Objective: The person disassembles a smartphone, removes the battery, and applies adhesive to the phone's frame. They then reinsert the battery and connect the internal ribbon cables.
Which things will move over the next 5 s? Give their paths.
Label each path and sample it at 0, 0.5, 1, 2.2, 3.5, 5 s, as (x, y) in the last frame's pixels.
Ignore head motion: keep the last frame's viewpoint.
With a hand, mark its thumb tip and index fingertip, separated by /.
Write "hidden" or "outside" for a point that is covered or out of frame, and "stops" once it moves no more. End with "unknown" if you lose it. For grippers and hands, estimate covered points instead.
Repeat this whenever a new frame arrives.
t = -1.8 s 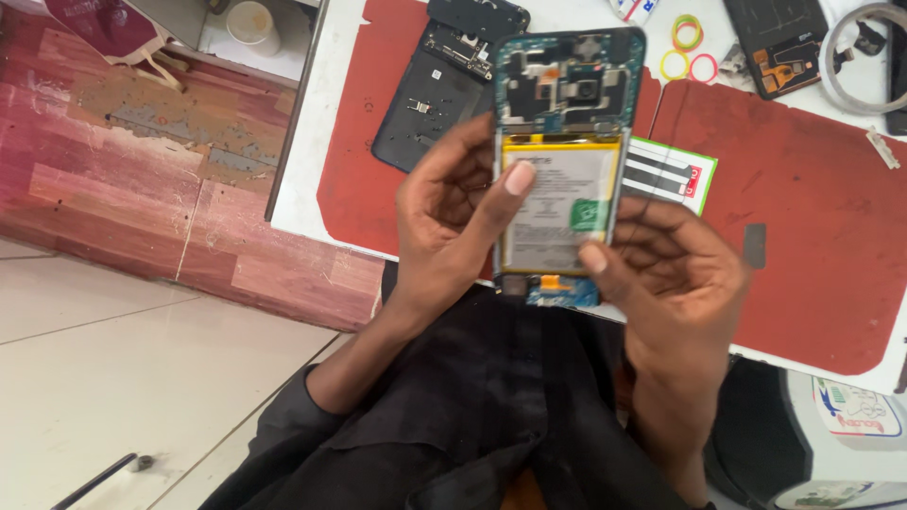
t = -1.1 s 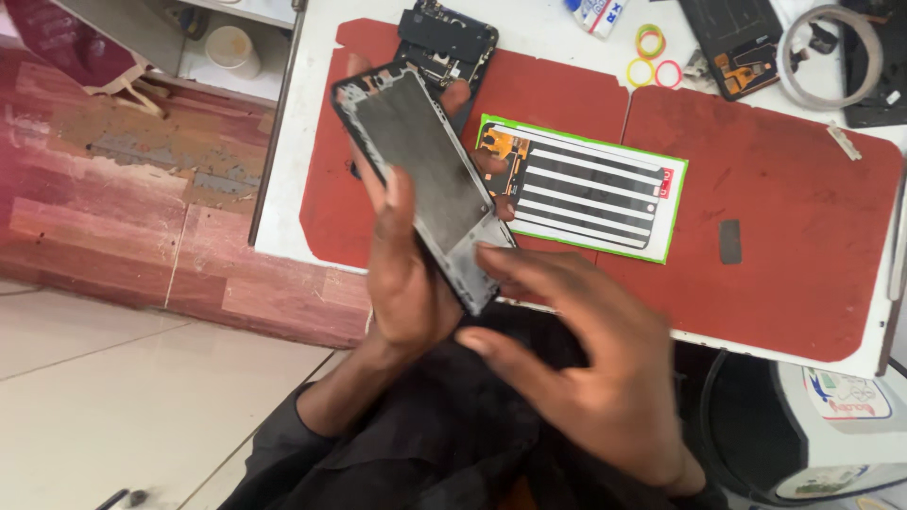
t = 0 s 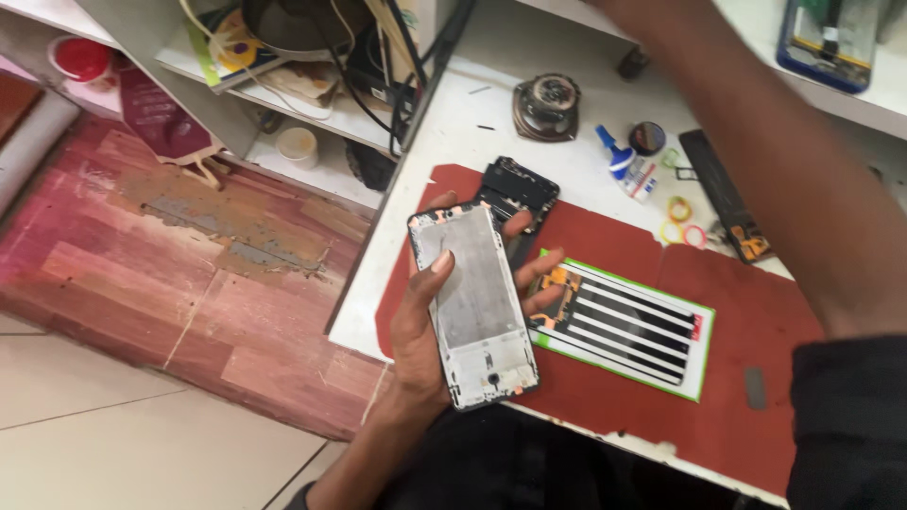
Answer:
opened smartphone frame with battery: (472, 305) (486, 318) (528, 339) (608, 399) (607, 396) (635, 419)
black and red adhesive tube: hidden hidden hidden (674, 320) (710, 332) (734, 399)
small black tube cap: hidden hidden hidden (688, 200) (797, 201) (871, 315)
left hand: (440, 255)/(472, 198) (473, 265)/(444, 196) (528, 293)/(538, 260) (675, 411)/(640, 409) (669, 396)/(651, 416) (683, 452)/(614, 456)

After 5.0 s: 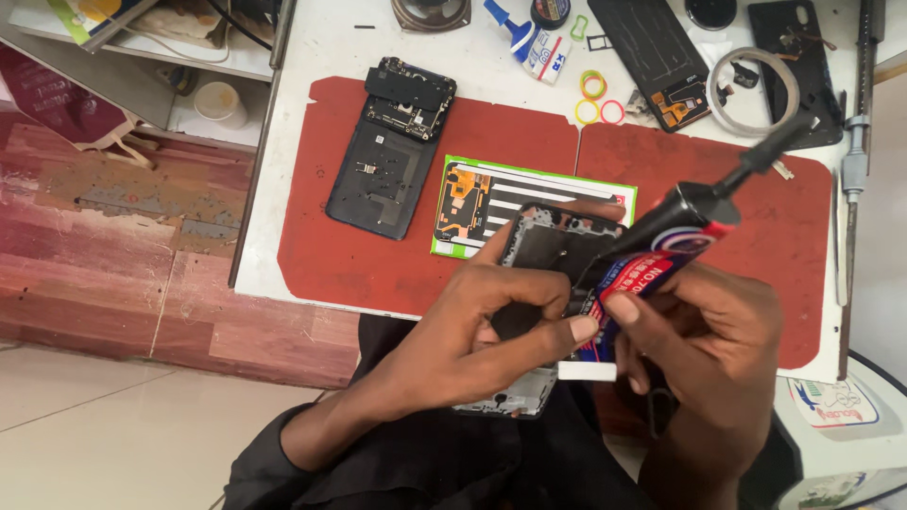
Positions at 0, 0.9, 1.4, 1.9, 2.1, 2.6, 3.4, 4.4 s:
opened smartphone frame with battery: (539, 307) (533, 302) (535, 297) (533, 291) (529, 291) (515, 294) (516, 256) (516, 282)
black and red adhesive tube: (645, 269) (621, 295) (624, 293) (613, 292) (612, 291) (598, 284) (590, 235) (630, 240)
small black tube cap: (781, 142) (682, 152) (714, 158) (675, 142) (673, 149) (616, 140) (633, 114) (744, 184)
left hand: (586, 332)/(522, 348) (592, 346)/(547, 344) (586, 318)/(529, 339) (584, 315)/(542, 337) (583, 311)/(557, 327) (576, 298)/(556, 317) (572, 271)/(579, 240) (568, 294)/(555, 293)
right hand: (620, 290)/(614, 297) (625, 308)/(599, 338) (622, 298)/(602, 328) (622, 291)/(601, 321) (622, 292)/(597, 327) (621, 284)/(588, 287) (600, 299)/(613, 247) (623, 276)/(619, 262)

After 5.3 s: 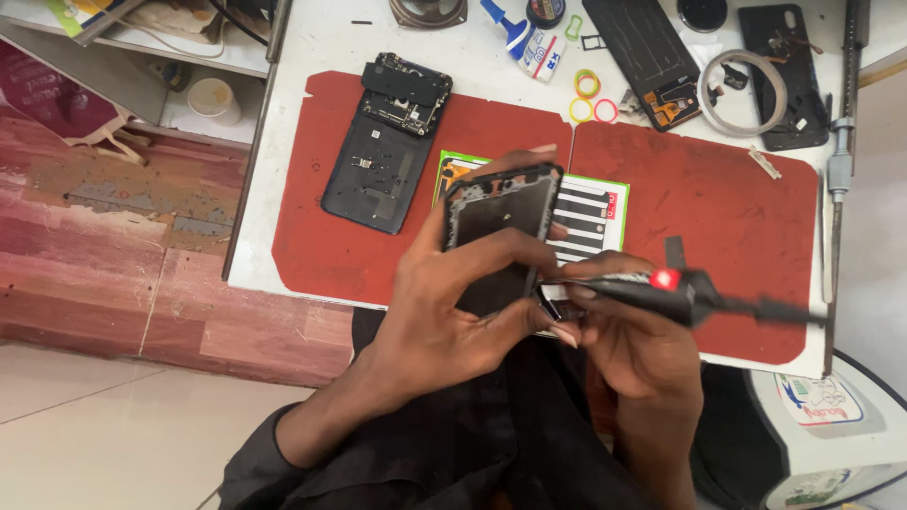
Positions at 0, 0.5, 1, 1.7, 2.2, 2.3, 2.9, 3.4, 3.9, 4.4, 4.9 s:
opened smartphone frame with battery: (502, 255) (486, 255) (492, 267) (508, 256) (478, 254) (484, 254) (503, 296) (447, 289) (500, 261) (499, 257) (507, 276)
black and red adhesive tube: (638, 292) (587, 236) (578, 212) (598, 269) (613, 283) (618, 285) (637, 283) (842, 277) (701, 263) (629, 264) (796, 202)
small black tube cap: (787, 312) (682, 158) (619, 104) (544, 216) (497, 286) (504, 288) (484, 231) (465, 178) (552, 268) (559, 269) (632, 240)
left hand: (570, 321)/(547, 274) (560, 276)/(531, 262) (549, 265)/(532, 262) (572, 301)/(568, 265) (556, 303)/(542, 277) (553, 302)/(539, 280) (566, 299)/(557, 297) (486, 252)/(501, 264) (573, 284)/(583, 259) (563, 272)/(563, 248) (440, 188)/(484, 120)
right hand: (596, 290)/(580, 274) (590, 291)/(562, 282) (586, 257)/(569, 263) (632, 281)/(602, 254) (654, 286)/(651, 271) (661, 281)/(658, 270) (698, 268)/(679, 272) (873, 296)/(825, 273) (750, 249)/(730, 246) (662, 255)/(631, 234) (846, 226)/(840, 214)

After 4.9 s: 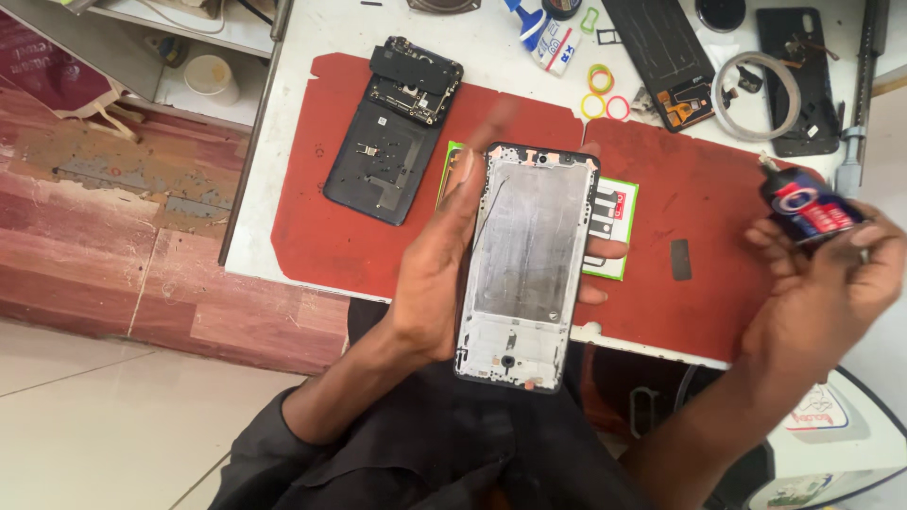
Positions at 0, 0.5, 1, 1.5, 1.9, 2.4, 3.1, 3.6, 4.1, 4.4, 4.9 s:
opened smartphone frame with battery: (526, 266) (517, 266) (512, 272) (508, 282) (507, 282) (515, 285) stops
black and red adhesive tube: (809, 210) (813, 218) (688, 263) (658, 259) (629, 266) (644, 270) (634, 274) stops
small black tube cap: (648, 238) (739, 210) stops
left hand: (467, 171)/(511, 103) (481, 303)/(519, 89) (404, 216)/(547, 162) (393, 216)/(561, 155) (398, 213)/(563, 144) (404, 223)/(571, 175) (409, 230)/(572, 186) stops
right hand: (859, 237)/(852, 224) (838, 247)/(826, 218) (741, 271)/(702, 243) (664, 262)/(688, 228) (631, 273)/(655, 229) (646, 285)/(666, 223) (634, 285)/(654, 227) (635, 278)/(659, 237) (637, 280)/(661, 237) (639, 271)/(667, 232) (639, 272)/(662, 239)

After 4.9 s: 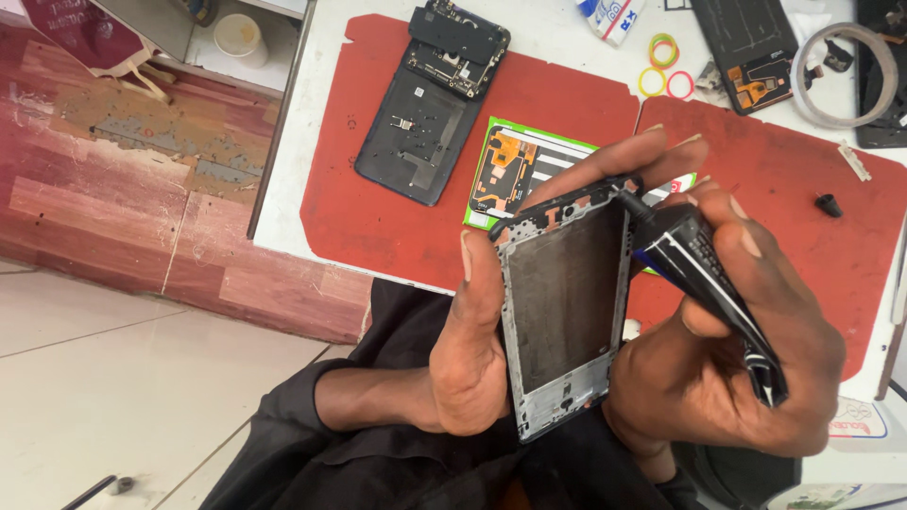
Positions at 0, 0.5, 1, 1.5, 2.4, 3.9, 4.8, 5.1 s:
opened smartphone frame with battery: (563, 305) (563, 306) (564, 306) (564, 306) (563, 308) (632, 286) (602, 214) (592, 207)
black and red adhesive tube: (707, 286) (710, 285) (714, 282) (710, 279) (714, 282) outside (603, 316) (582, 307)
left hand: (446, 238)/(635, 175) (444, 235)/(638, 160) (449, 235)/(638, 156) (447, 244)/(637, 156) (452, 241)/(636, 149) (553, 241)/(704, 183) (514, 190)/(612, 111) (508, 153)/(608, 95)
right hand: (717, 288)/(746, 246) (719, 295)/(750, 248) (727, 289)/(754, 246) (725, 284)/(754, 243) (729, 282)/(759, 251) outside (572, 293)/(608, 274) (551, 284)/(582, 263)

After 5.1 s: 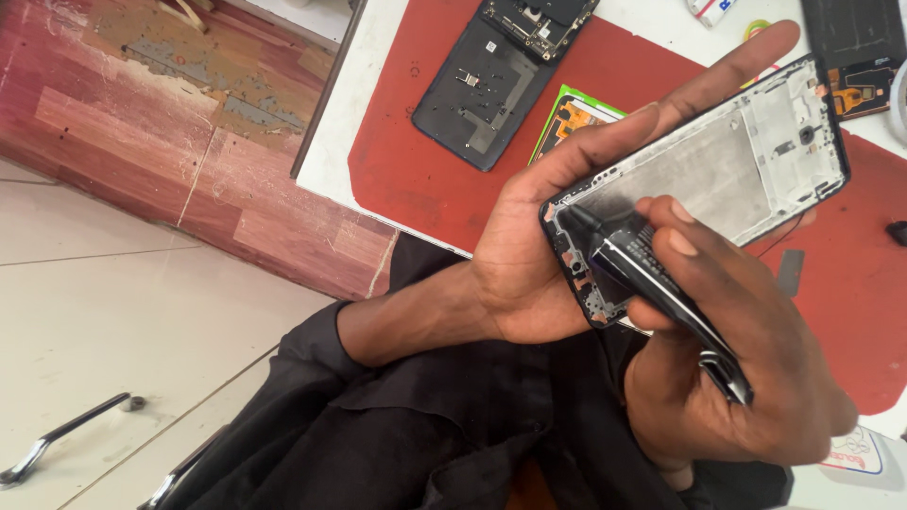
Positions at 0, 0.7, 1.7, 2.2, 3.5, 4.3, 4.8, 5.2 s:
opened smartphone frame with battery: (694, 191) (688, 194) (574, 166) (626, 176) (598, 157) (598, 160) (596, 152) (600, 158)
black and red adhesive tube: (663, 295) (648, 298) (848, 260) (827, 234) stops
left hand: (619, 118)/(734, 73) (617, 129)/(732, 71) (526, 124)/(609, 33) (571, 127)/(662, 38) (611, 166)/(607, 132) (622, 293)/(559, 57) (618, 284)/(557, 52) (612, 290)/(572, 75)
right hand: (640, 265)/(679, 247) (649, 255)/(668, 248) (904, 226)/outside (748, 250)/(865, 208) (719, 291)/(678, 257) (680, 271)/(678, 247) (680, 267)/(695, 227) (666, 263)/(684, 225)

